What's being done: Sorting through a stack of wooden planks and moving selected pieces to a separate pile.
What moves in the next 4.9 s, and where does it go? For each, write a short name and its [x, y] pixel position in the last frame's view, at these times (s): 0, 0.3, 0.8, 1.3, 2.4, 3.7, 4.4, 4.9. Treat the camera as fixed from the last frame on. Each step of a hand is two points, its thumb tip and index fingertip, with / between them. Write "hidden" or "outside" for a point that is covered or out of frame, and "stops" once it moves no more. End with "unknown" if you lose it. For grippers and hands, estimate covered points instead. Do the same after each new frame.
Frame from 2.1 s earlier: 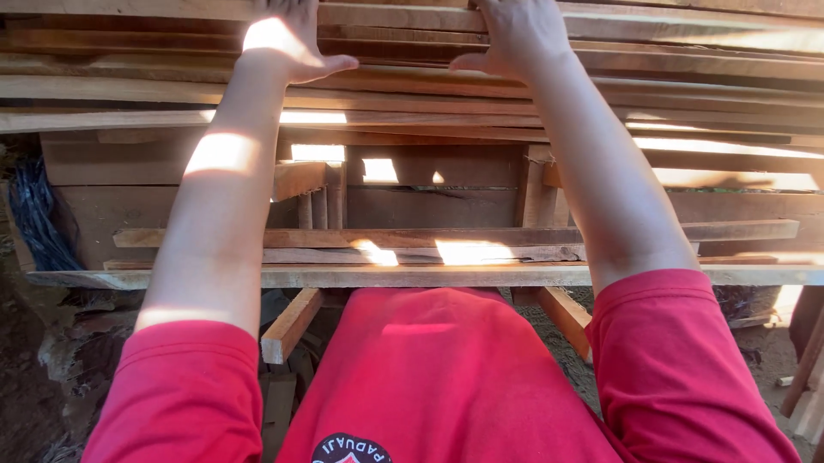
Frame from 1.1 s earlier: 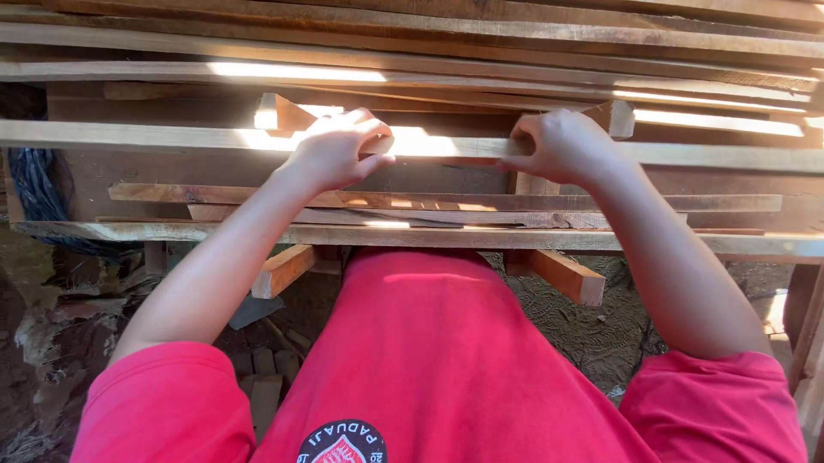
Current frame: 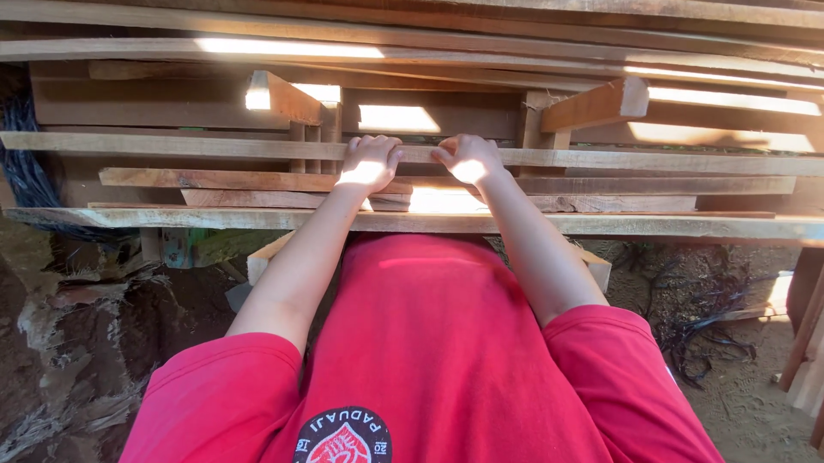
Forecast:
long pale wooden plank: [422, 154] [420, 166] [424, 194] [427, 224] [424, 212] [425, 219] stops
left hand: [402, 152]/[400, 144] [402, 170]/[398, 155] [406, 207]/[401, 183] [411, 231]/[403, 214] [420, 250]/[420, 229] [418, 251]/[418, 229] [414, 251]/[415, 216] [431, 244]/[410, 212]
right hand: [436, 151]/[440, 154] [436, 169]/[443, 162] [446, 213]/[448, 182] [436, 231]/[462, 223] [442, 226]/[456, 213] [441, 228]/[453, 211] stops

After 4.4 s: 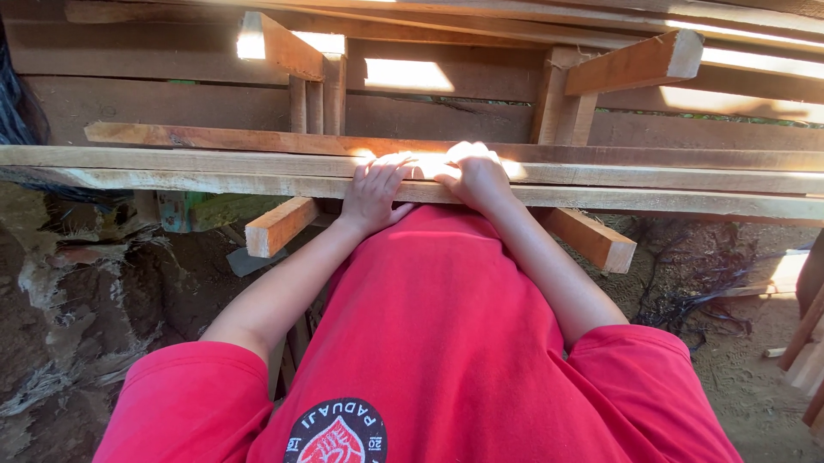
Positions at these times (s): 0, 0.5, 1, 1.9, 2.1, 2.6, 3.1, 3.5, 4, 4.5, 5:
left hand: [408, 207]/[410, 167] [425, 196]/[404, 162] [416, 158]/[413, 151] [410, 174]/[404, 160] [417, 178]/[400, 166] [412, 178]/[401, 160] [416, 176]/[414, 172] [407, 172]/[401, 177] [413, 175]/[407, 170] [410, 175]/[405, 164] [413, 206]/[402, 160]
right hand: [438, 181]/[450, 165] [432, 180]/[450, 159] [438, 165]/[444, 150] [434, 178]/[449, 161] [433, 180]/[452, 167] [428, 180]/[454, 174] [432, 176]/[446, 173] [436, 174]/[454, 173] [437, 176]/[458, 174] [435, 174]/[450, 161] [427, 147]/[444, 155]

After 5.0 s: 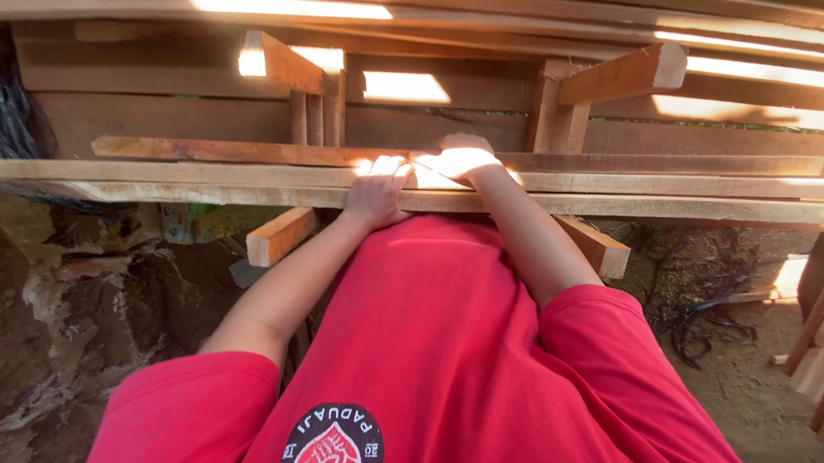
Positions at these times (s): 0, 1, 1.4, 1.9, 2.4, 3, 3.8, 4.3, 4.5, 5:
shorter brown wooden plank: hidden hidden outside outside [450, 47] [441, 77] [432, 116] [426, 134] [427, 151] [430, 157]
left hand: [414, 212]/[403, 167] [423, 147]/[408, 104] outside outside [430, 71]/[421, 33] [410, 95]/[412, 69] [418, 112]/[415, 104] [415, 134]/[408, 130] [418, 157]/[409, 140] [426, 181]/[411, 146]
right hand: [428, 155]/[444, 162] [475, 20]/[486, 6] outside outside [483, 71]/[501, 45] [460, 94]/[458, 77] [440, 108]/[453, 118] [442, 141]/[453, 131] [450, 165]/[453, 147] [453, 174]/[456, 145]

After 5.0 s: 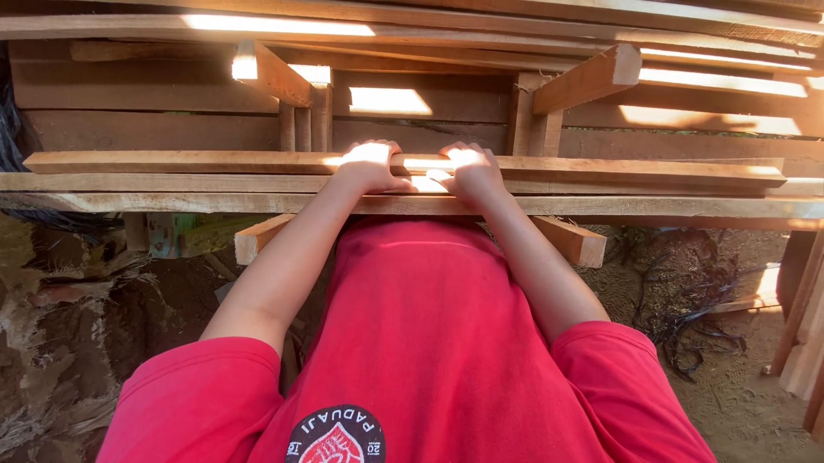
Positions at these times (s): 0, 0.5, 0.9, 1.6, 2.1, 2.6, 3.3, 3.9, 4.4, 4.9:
left hand: [414, 187]/[399, 155] [411, 187]/[398, 157] [412, 186]/[398, 158] [414, 192]/[399, 162] [415, 191]/[398, 164] [426, 212]/[413, 153] stops
right hand: [441, 180]/[442, 153] [439, 179]/[439, 148] [433, 180]/[439, 151] [431, 181]/[434, 149] [433, 174]/[436, 159] [435, 168]/[449, 166] [419, 173]/[450, 173] [427, 171]/[450, 171] [435, 174]/[444, 166] [426, 173]/[441, 168]

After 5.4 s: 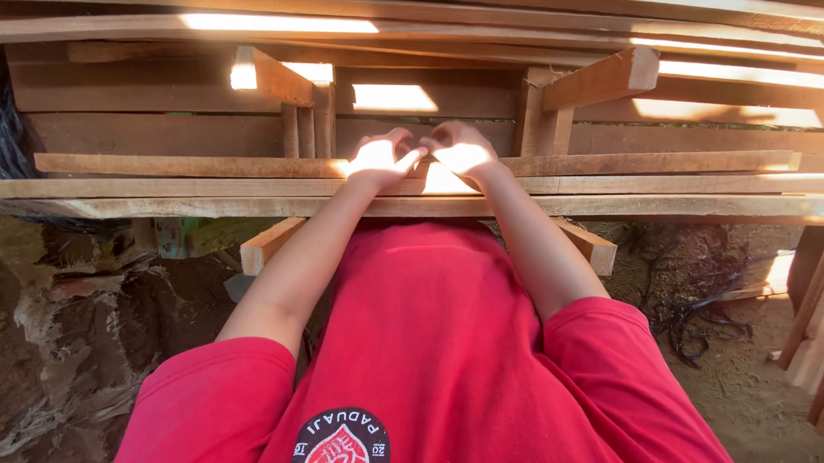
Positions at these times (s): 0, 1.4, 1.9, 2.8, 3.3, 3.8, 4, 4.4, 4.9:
long yellowish wooden plank: hidden outside outside outside [429, 92] [423, 105] [418, 107] [416, 114] [413, 142]
left hand: [421, 158]/[411, 138] [373, 20]/outside outside outside [380, 109]/[367, 88] [398, 115]/[393, 93] [393, 116]/[391, 97] [401, 114]/[387, 112] [392, 148]/[378, 130]
right hand: [431, 149]/[436, 139] [469, 2]/outside outside outside [481, 117]/[485, 81] [462, 123]/[461, 101] [458, 119]/[455, 100] [431, 107]/[444, 111] [432, 143]/[443, 139]

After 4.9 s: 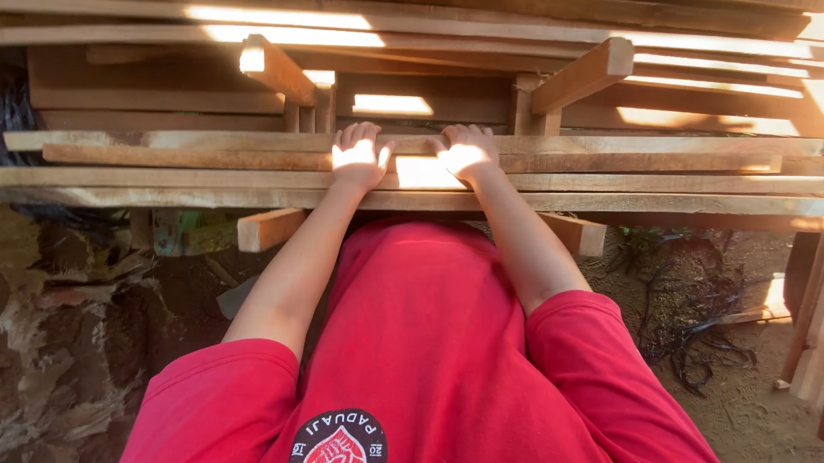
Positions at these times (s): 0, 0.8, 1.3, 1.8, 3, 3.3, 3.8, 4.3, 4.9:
long yellowish wooden plank: [415, 143] [420, 158] [414, 151] [433, 154] [419, 196] [419, 201] stops
left hand: [393, 149]/[380, 132] [396, 192]/[390, 163] [402, 192]/[395, 168] [411, 191]/[406, 173] [412, 209]/[410, 185] [411, 209]/[408, 188] [413, 210]/[403, 189] [414, 211]/[402, 190] [419, 235]/[403, 194]
right hand: [433, 143]/[444, 140] [438, 153]/[451, 149] [431, 155]/[460, 152] [435, 156]/[448, 158] [426, 210]/[438, 189] [425, 211]/[437, 193] [424, 210]/[441, 198] [437, 208]/[456, 197] [441, 212]/[456, 200]

